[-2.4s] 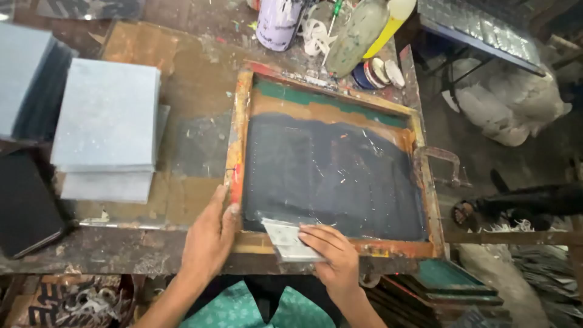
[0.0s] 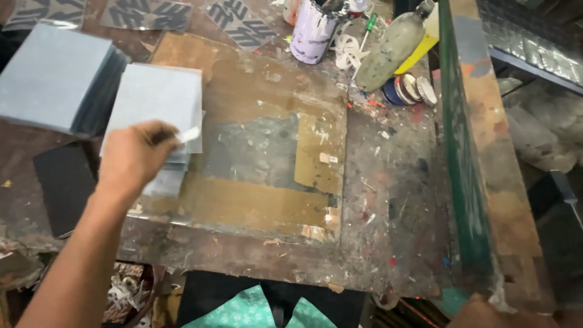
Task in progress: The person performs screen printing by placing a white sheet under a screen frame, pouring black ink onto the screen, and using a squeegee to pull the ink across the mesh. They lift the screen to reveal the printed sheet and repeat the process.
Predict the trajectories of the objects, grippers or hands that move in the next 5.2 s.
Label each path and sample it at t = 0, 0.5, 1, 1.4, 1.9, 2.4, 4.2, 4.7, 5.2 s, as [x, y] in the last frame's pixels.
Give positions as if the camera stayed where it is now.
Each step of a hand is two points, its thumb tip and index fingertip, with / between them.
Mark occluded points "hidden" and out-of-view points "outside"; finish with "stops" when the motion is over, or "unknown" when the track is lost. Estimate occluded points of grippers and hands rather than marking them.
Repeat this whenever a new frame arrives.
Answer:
wooden screen printing frame: hidden hidden [466, 168] [365, 161] [346, 175] [339, 178] hidden hidden [413, 121]
flat squeegee: hidden hidden [540, 215] [411, 199] [352, 229] [291, 160] hidden hidden hidden
translucent plastic sheet: [169, 109] [270, 157] [292, 181] hidden hidden hidden [274, 178] [193, 102] [33, 79]
left hand: [173, 139]/[171, 128] [304, 215]/[301, 179] [325, 260]/[321, 213] [273, 184]/[275, 157] [256, 195]/[238, 177] [278, 176]/[279, 158] [236, 200]/[230, 198] [121, 152]/[118, 151] [147, 161]/[106, 138]

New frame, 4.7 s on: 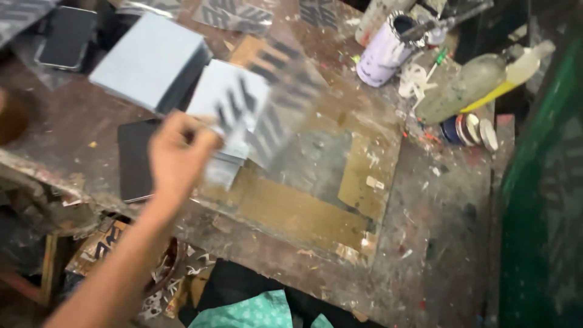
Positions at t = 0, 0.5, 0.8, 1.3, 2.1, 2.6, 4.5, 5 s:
wooden screen printing frame: hidden [501, 176] [411, 202] [401, 213] [383, 208] stops
flat squeegee: hidden hidden [469, 257] [462, 269] [453, 274] [481, 280] [449, 243] [451, 232]
paint-smeared clear plastic bottle: [463, 88] [463, 88] [463, 88] [463, 88] [475, 74] [446, 128] [463, 89] [463, 89]
translucent plastic sheet: [269, 102] [148, 54] [148, 54] [148, 54] hidden hidden hidden hidden
left hand: [210, 136]/[209, 135] [232, 151]/[206, 121] [306, 209]/[306, 191] [333, 201]/[324, 169] [455, 99]/[455, 56] [415, 153]/[447, 159] unknown

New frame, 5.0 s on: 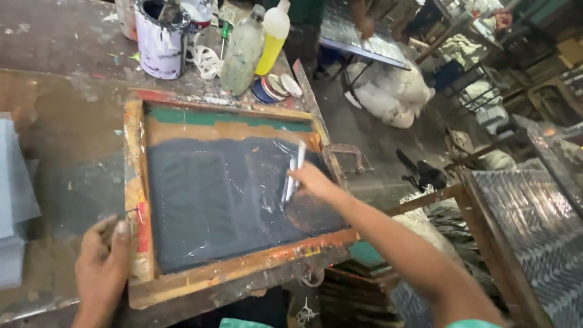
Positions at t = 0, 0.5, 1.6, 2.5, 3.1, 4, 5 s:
flat squeegee: [294, 173] [275, 162] [298, 213] [168, 167] [233, 237] [317, 201] [286, 207]
left hand: [122, 227]/[111, 219] [118, 218]/[117, 209] [125, 220]/[120, 210] [125, 224]/[120, 214] [124, 226]/[117, 217] [114, 224]/[110, 214] [122, 221]/[117, 213]
right hand: [291, 174]/[290, 175] [272, 168]/[273, 168] [322, 216]/[302, 210] [198, 177]/[176, 163] [257, 237]/[228, 243] [309, 203]/[319, 208] [280, 206]/[282, 214]

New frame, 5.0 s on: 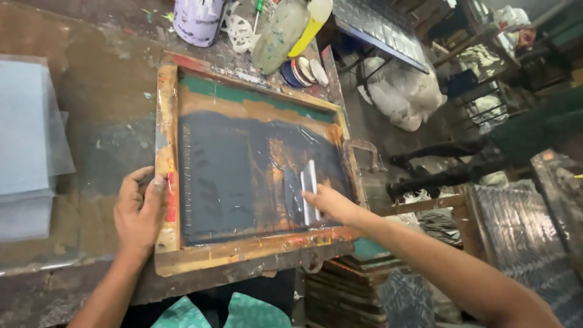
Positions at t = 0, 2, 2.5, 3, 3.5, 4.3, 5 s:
wooden screen printing frame: [260, 166] hidden hidden [392, 158] [292, 156] [276, 153] [276, 153]
flat squeegee: [309, 191] hidden hidden [449, 188] [294, 208] [222, 152] [234, 245]
translucent plastic sheet: hidden [55, 162] [226, 153] [239, 171] hidden hidden hidden
left hand: [159, 179]/[152, 170] [146, 163]/[78, 98] [249, 226]/[245, 184] [269, 252]/[259, 206] [195, 197]/[194, 165] [215, 174]/[211, 151] [176, 222]/[152, 198]

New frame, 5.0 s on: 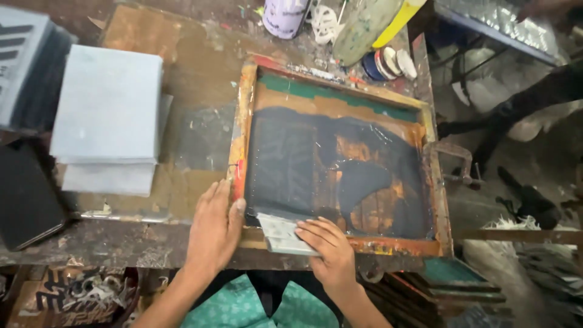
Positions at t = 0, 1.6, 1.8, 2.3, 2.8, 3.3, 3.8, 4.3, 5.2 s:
wooden screen printing frame: [337, 162] hidden hidden [447, 161] [341, 157] [340, 151] [340, 151] [340, 151] [419, 140]
flat squeegee: [287, 234] hidden hidden [526, 206] [381, 197] [294, 166] [287, 212] [288, 237] [493, 210]
translucent plastic sheet: hidden [193, 133] [266, 160] [289, 159] hidden hidden hidden hidden [229, 79]
left hand: [241, 204]/[225, 180] [192, 186]/[198, 164] [294, 215]/[289, 175] [319, 241]/[313, 194] [237, 180]/[231, 164] [271, 164]/[267, 146] [269, 236]/[271, 212] [237, 201]/[221, 176] [188, 112]/[186, 113]

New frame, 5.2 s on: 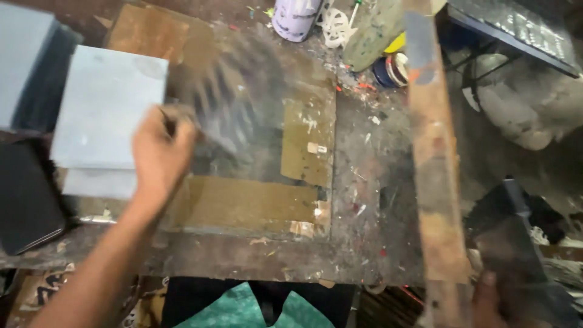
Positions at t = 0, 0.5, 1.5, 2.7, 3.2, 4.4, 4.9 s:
wooden screen printing frame: [437, 155] [428, 159] [400, 172] [346, 173] [346, 173] hidden [454, 161]
flat squeegee: [515, 237] [499, 232] [447, 216] [290, 221] [291, 260] hidden [530, 239]
translucent plastic sheet: [235, 91] [156, 26] [156, 26] hidden hidden hidden hidden
translucent plastic sheet: hidden [191, 129] [199, 8] stops
translucent plastic sheet: hidden hidden hidden hidden hidden [121, 104] [275, 176]
left hand: [189, 127]/[187, 128] [186, 195]/[186, 175] [309, 246]/[304, 199] [277, 245]/[274, 219] [243, 222]/[230, 196] [170, 158]/[145, 120] [298, 237]/[295, 197]

